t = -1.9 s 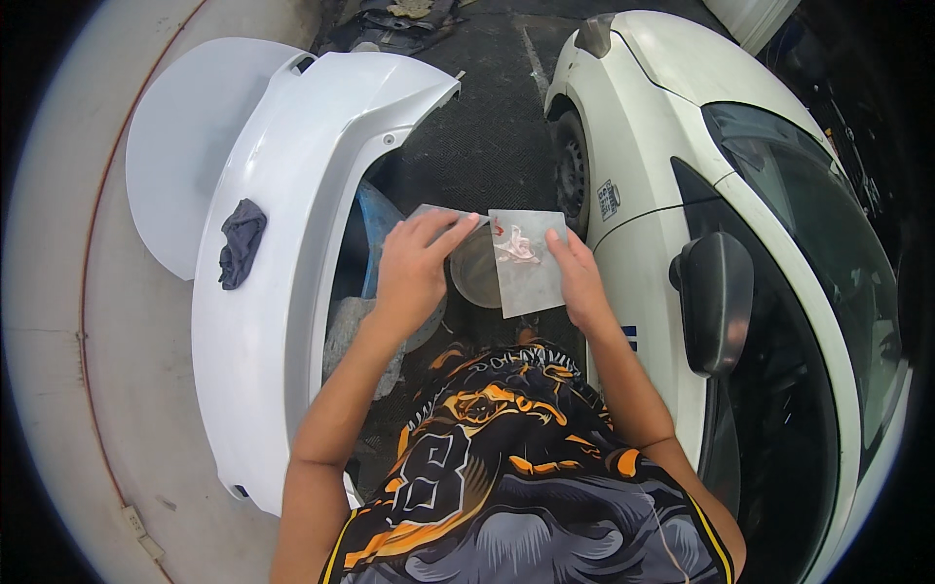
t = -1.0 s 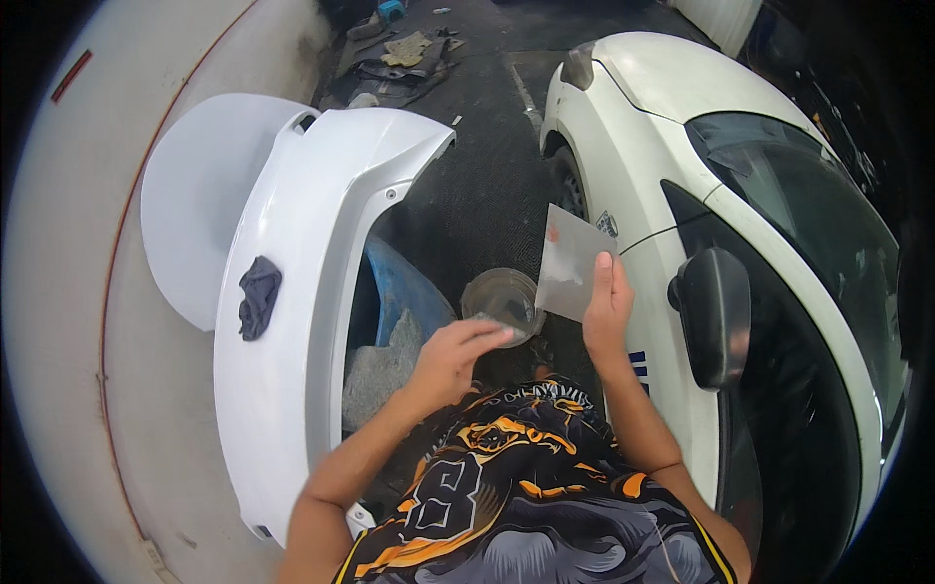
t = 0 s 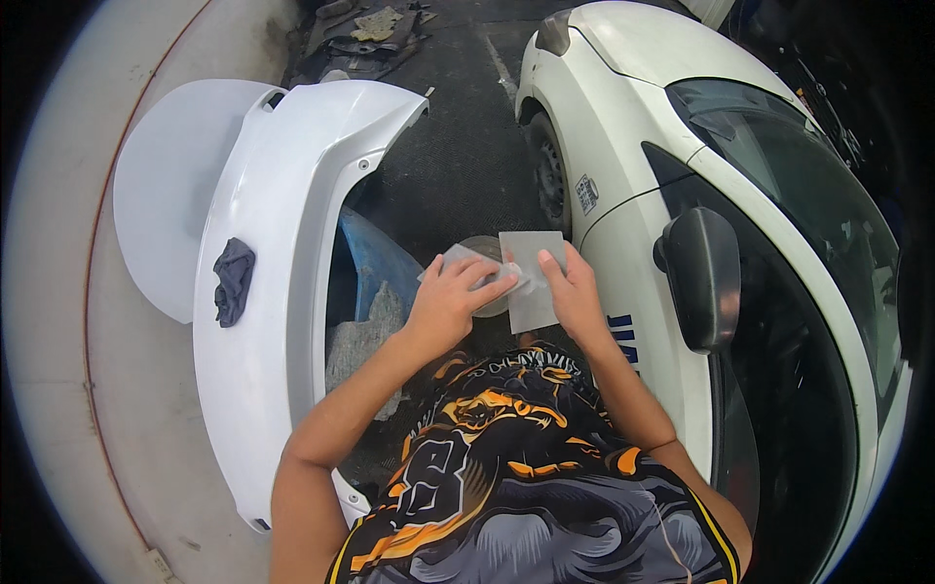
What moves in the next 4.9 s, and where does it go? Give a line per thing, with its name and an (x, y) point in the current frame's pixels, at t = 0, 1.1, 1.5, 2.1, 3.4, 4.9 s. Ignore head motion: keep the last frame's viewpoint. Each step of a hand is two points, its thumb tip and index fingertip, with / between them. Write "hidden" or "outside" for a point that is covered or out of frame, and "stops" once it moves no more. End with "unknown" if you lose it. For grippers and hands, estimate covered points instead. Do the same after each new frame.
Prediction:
flat metal putty spreader: (467, 272) (441, 263) (474, 257) (496, 271) (468, 243) (521, 293)
metal plate with pink putty: (535, 279) (538, 266) (519, 285) (526, 278) (548, 271) (575, 286)
left hand: (460, 294)/(506, 278) (433, 291)/(471, 266) (455, 283)/(496, 265) (468, 308)/(516, 280) (447, 285)/(491, 252) (512, 320)/(554, 314)
right hand: (544, 255)/(536, 251) (555, 237)/(546, 230) (521, 258)/(527, 261) (542, 254)/(528, 248) (566, 245)/(562, 238) (595, 271)/(591, 278)

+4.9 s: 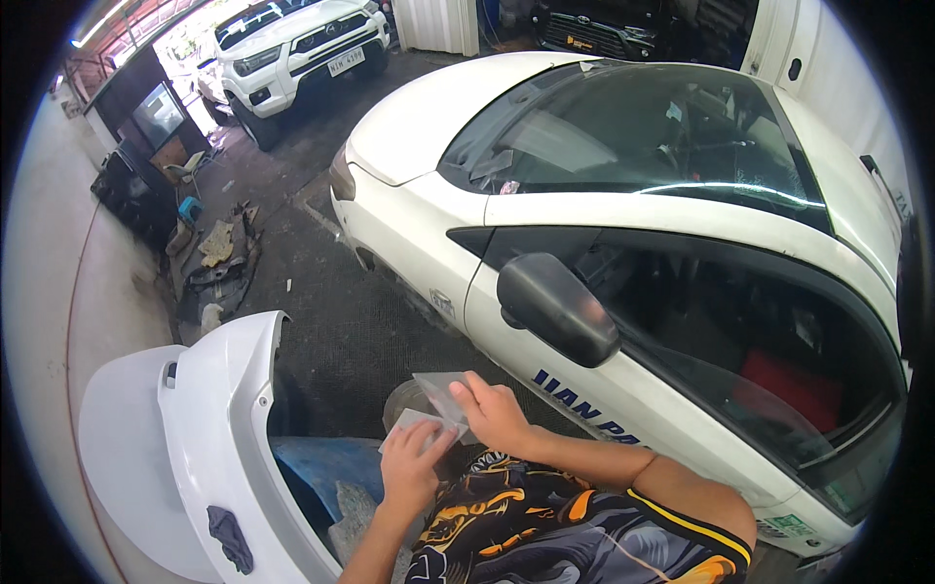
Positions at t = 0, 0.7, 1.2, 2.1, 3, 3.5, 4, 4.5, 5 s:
flat metal putty spreader: (419, 434) (385, 416) (415, 415) (381, 401) (415, 407) (379, 426) (415, 434) (383, 417) (398, 413)
metal plate with pink putty: (450, 403) (471, 394) (459, 396) (462, 382) (466, 405) (463, 386) (464, 371) (466, 397) (456, 407)
left hand: (430, 455)/(455, 431) (386, 441)/(406, 404) (423, 443)/(453, 415) (402, 426)/(421, 389) (430, 444)/(441, 412) (395, 440)/(388, 406) (415, 451)/(439, 424) (385, 442)/(407, 409) (399, 438)/(426, 409)
right hand: (454, 383)/(461, 386) (469, 370)/(458, 366) (455, 371)/(464, 376) (458, 353)/(453, 349) (464, 376)/(454, 377) (460, 355)/(446, 355) (475, 353)/(471, 335) (470, 365)/(454, 363) (447, 382)/(451, 374)

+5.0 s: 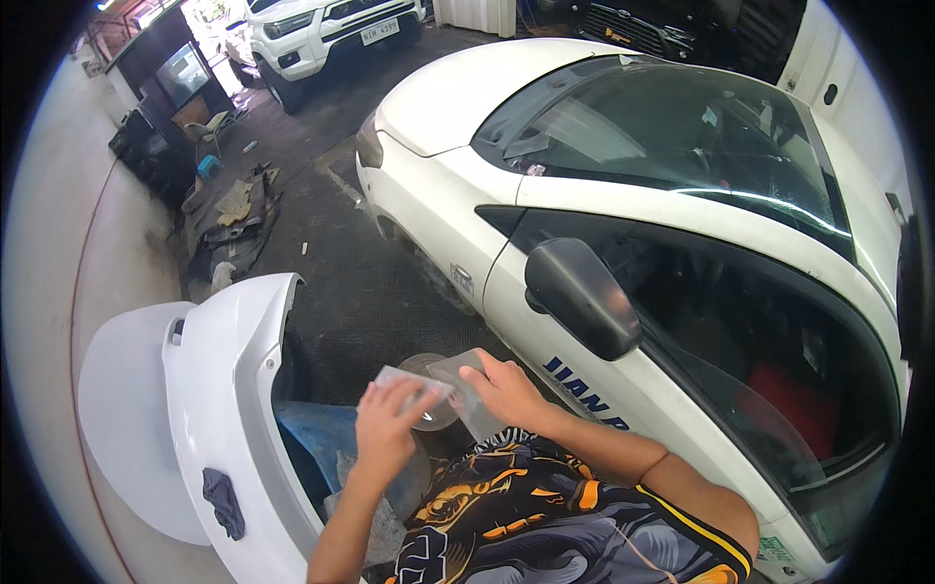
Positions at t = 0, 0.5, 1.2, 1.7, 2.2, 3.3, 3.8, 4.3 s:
flat metal putty spreader: (411, 393) (429, 398) (392, 387) (424, 418) (389, 404) (398, 428) (400, 402) (389, 449)
metal plate with pink putty: (470, 391) (478, 337) (469, 378) (473, 365) (455, 393) (469, 350) (464, 387) (461, 434)
left hand: (410, 418)/(440, 391) (430, 432)/(450, 397) (400, 418)/(421, 378) (433, 448)/(462, 414) (399, 437)/(411, 400) (417, 454)/(441, 419) (420, 439)/(434, 404) (376, 442)/(390, 416)
right hand: (464, 365)/(468, 357) (487, 306)/(478, 292) (464, 348)/(460, 344) (471, 339)/(471, 328) (452, 357)/(440, 364) (484, 319)/(471, 313) (457, 355)/(446, 361) (444, 396)/(428, 398)

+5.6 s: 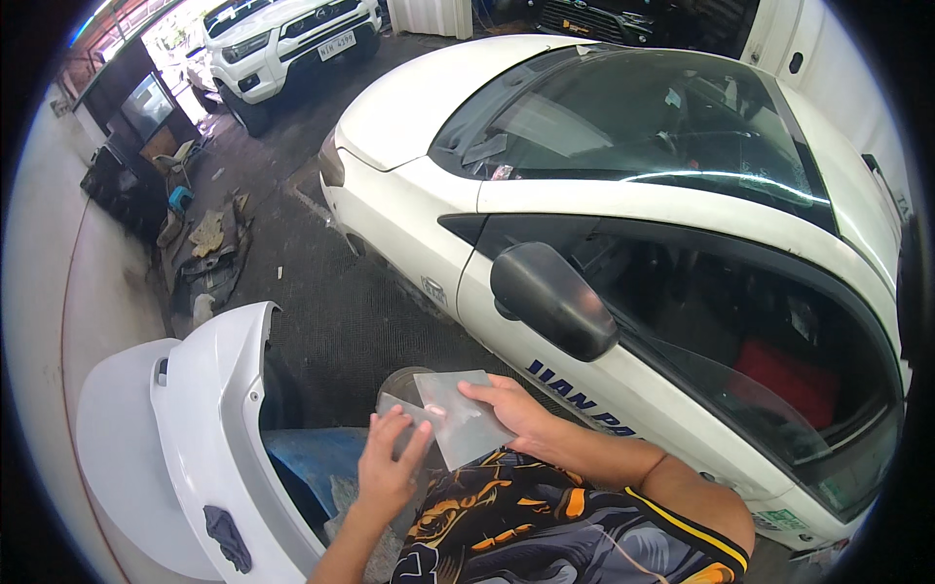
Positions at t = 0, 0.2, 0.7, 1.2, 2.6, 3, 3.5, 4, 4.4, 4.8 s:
flat metal putty spreader: (406, 420) (373, 415) (374, 405) (411, 418) (365, 450) (349, 497) (395, 534) outside outside outside
metal plate with pink putty: (463, 416) (459, 388) (442, 408) (435, 379) (409, 401) (363, 460) (364, 507) outside outside outside
left hand: (414, 458)/(433, 428) (382, 448)/(394, 415) (385, 439)/(414, 408) (423, 460)/(435, 425) (400, 473)/(380, 432) (382, 509)/(356, 470) (439, 539)/(393, 527) outside outside outside
right hand: (462, 382)/(447, 385) (457, 360)/(448, 353) (432, 378)/(440, 377) (432, 351)/(422, 358) (395, 382)/(391, 384) (334, 437)/(344, 443) (363, 502)/(362, 503) outside outside outside

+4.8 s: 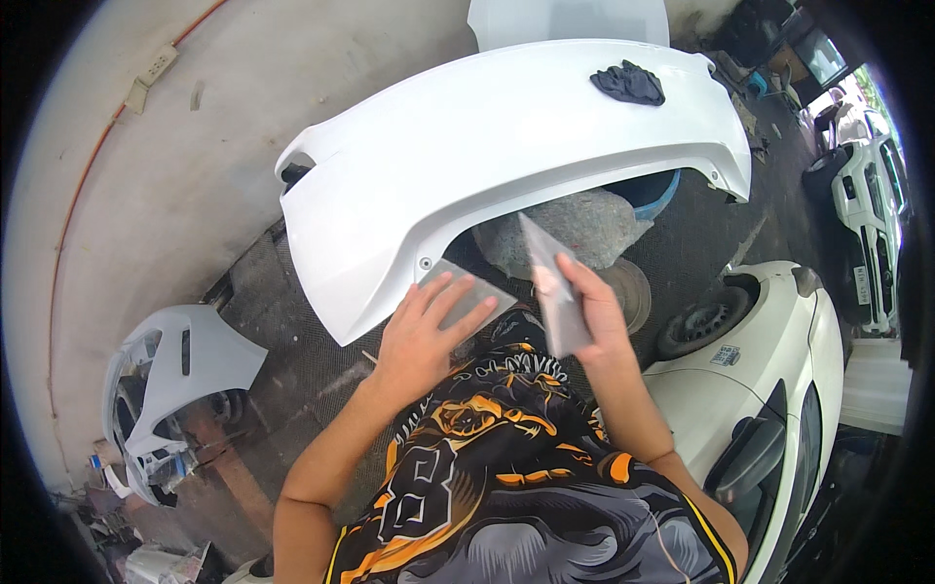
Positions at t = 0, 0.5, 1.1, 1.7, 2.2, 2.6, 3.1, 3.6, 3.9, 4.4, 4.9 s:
flat metal putty spreader: (462, 299) (570, 161) (717, 159) (708, 150) (716, 162) (715, 169) (717, 177) (485, 78) (513, 124) (557, 128) (474, 133)
metal plate with pink putty: (557, 286) (597, 262) (729, 229) (724, 221) (727, 230) (723, 237) (719, 251) (564, 157) (579, 124) (588, 130) (582, 136)
left hand: (449, 339)/(492, 296) (512, 148)/(532, 148) (589, 183)/(550, 119) (579, 189)/(558, 121) (563, 174)/(548, 104) (568, 215)/(564, 138) (570, 207)/(565, 129) (473, 69)/(473, 69) (506, 152)/(550, 122) (530, 169)/(582, 132) (490, 175)/(531, 137)
right hand: (560, 258)/(542, 253) (615, 228)/(580, 217) (743, 201)/(727, 194) (739, 191)/(720, 185) (743, 202)/(726, 197) (739, 216)/(722, 205) (735, 227)/(718, 219) (573, 125)/(549, 124) (600, 103)/(580, 110) (599, 113)/(579, 118) (599, 116)/(591, 112)

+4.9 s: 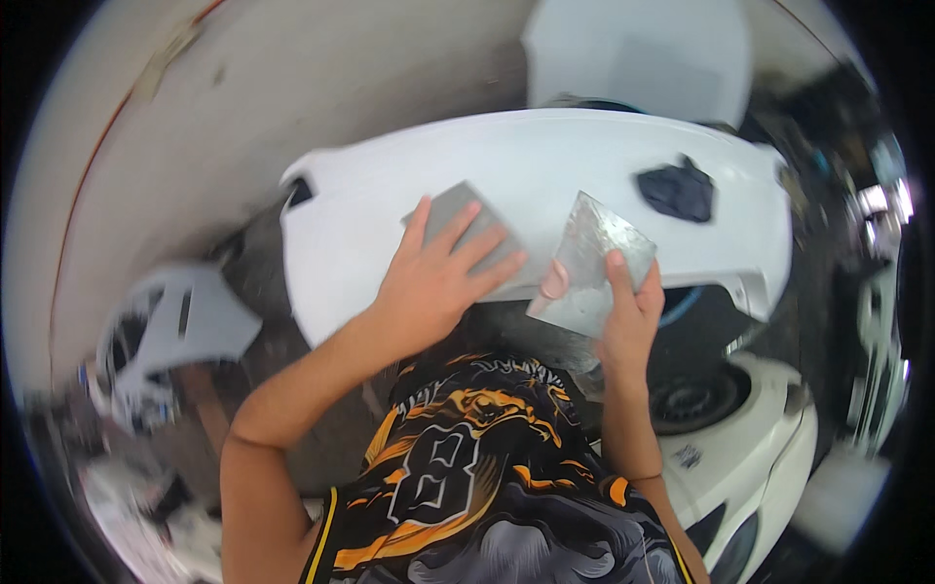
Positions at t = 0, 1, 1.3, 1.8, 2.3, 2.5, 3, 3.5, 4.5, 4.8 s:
flat metal putty spreader: (465, 237) (263, 434) (270, 407) (230, 292) (227, 200) (233, 210) (224, 198) (279, 130) (378, 75) (392, 40)
metal plate with pink putty: (590, 266) (285, 412) (273, 363) (271, 266) (248, 236) (246, 235) (258, 235) (318, 278) (324, 212) (298, 261)
left hand: (471, 289)/(527, 261) (281, 452)/(271, 426) (280, 430)/(283, 406) (233, 322)/(229, 287) (219, 222)/(228, 205) (219, 230)/(226, 235) (209, 212)/(203, 216) (273, 133)/(293, 115) (370, 74)/(394, 82) (389, 10)/(423, 36)
right hand: (618, 251)/(614, 233) (275, 393)/(285, 377) (267, 352)/(279, 337) (265, 259)/(280, 256) (253, 222)/(270, 221) (240, 237)/(262, 234) (251, 233)/(275, 236) (324, 280)/(342, 271) (321, 219)/(343, 233) (296, 269)/(316, 281)

